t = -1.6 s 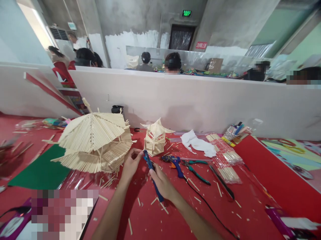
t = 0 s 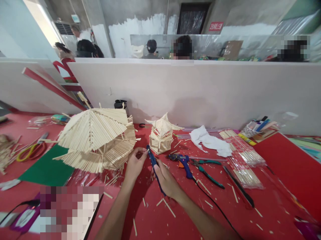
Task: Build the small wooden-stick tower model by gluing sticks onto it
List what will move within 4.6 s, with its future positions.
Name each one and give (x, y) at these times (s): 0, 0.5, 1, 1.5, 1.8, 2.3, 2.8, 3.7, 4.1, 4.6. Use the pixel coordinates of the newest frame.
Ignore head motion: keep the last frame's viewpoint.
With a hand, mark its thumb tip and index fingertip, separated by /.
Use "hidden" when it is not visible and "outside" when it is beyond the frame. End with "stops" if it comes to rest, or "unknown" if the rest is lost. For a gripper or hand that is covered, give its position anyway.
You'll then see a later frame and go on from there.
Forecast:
blue-handled cutter: (156, 168) (156, 170) (161, 170) (163, 171) (163, 171) (163, 171) (163, 171) (163, 172) (163, 173) (167, 177)
right hand: (155, 165)/(151, 163) (155, 167)/(151, 167) (160, 165)/(157, 170) (163, 166)/(160, 171) (163, 165)/(161, 171) (163, 166)/(160, 171) (162, 167)/(159, 172) (163, 167)/(158, 170) (163, 168)/(157, 167) (163, 176)/(165, 174)

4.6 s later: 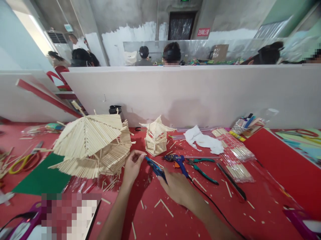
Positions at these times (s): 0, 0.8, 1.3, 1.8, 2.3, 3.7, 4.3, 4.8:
blue-handled cutter: (164, 179) (161, 195) stops
short wooden stick: (144, 155) (153, 159) (156, 157) (156, 146) stops
left hand: (144, 155)/(143, 156) (151, 159)/(149, 159) (154, 159)/(152, 157) (154, 153)/(152, 145) (152, 151)/(152, 145) (152, 150)/(152, 145) (152, 149)/(152, 145) (151, 147)/(152, 146)
right hand: (159, 177)/(161, 176) (156, 162)/(155, 160) (159, 157)/(156, 156) (160, 147)/(158, 147) (158, 148)/(158, 148) (158, 148)/(156, 147) stops

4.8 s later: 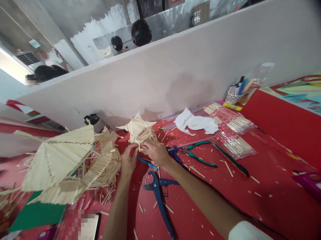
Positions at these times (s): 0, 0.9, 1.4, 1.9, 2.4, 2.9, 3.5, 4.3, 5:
short wooden stick: (139, 147) (139, 147) (139, 148) (140, 152) (137, 151) (134, 155) (147, 157) (149, 158) (150, 158)
left hand: (137, 149)/(138, 147) (138, 150)/(139, 149) (138, 150)/(139, 149) (140, 153)/(140, 154) (138, 152)/(138, 151) (134, 154)/(135, 155) (145, 160)/(146, 159) (147, 159)/(147, 160) (148, 158)/(149, 159)
right hand: (143, 147)/(141, 148) (143, 148)/(141, 148) (143, 149)/(141, 148) (143, 152)/(141, 153) (173, 155)/(180, 156) (172, 161)/(172, 160) (172, 160)/(172, 164) (171, 159)/(174, 167) (169, 160)/(175, 169)

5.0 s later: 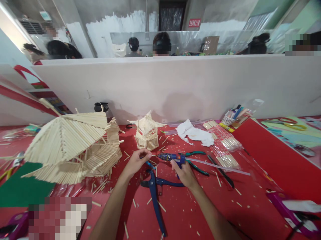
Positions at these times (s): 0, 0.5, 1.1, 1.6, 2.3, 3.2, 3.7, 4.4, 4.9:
blue hot glue gun: (176, 159) (177, 158) (177, 158) (183, 155) (181, 155) (179, 156) (177, 157) (177, 158) (176, 159)
right hand: (172, 160)/(174, 169) (173, 160)/(173, 168) (173, 160)/(172, 168) (175, 159)/(175, 162) (172, 160)/(173, 160) (170, 162)/(171, 160) (168, 163)/(169, 162) (173, 158)/(170, 166) (172, 160)/(173, 168)

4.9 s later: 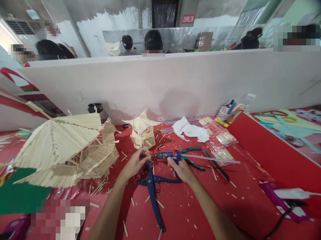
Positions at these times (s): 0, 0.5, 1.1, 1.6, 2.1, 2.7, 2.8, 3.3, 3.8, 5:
short wooden stick: (151, 156) (151, 156) (151, 156) (151, 156) (150, 155) (150, 160) (150, 160) (144, 152) (138, 150) (128, 145)
left hand: (150, 157)/(149, 155) (150, 157)/(148, 155) (149, 157)/(148, 155) (149, 156)/(147, 154) (150, 157)/(147, 154) (149, 156)/(146, 153) (148, 156)/(145, 153) (143, 153)/(139, 151) (139, 150)/(137, 148) (130, 145)/(125, 146)
right hand: (168, 157)/(169, 166) (168, 158)/(170, 167) (168, 158)/(170, 167) (168, 157)/(169, 166) (169, 156)/(168, 164) (167, 163)/(168, 170) (170, 159)/(168, 168) (173, 167)/(173, 162) (172, 170)/(175, 171) (144, 144)/(148, 147)

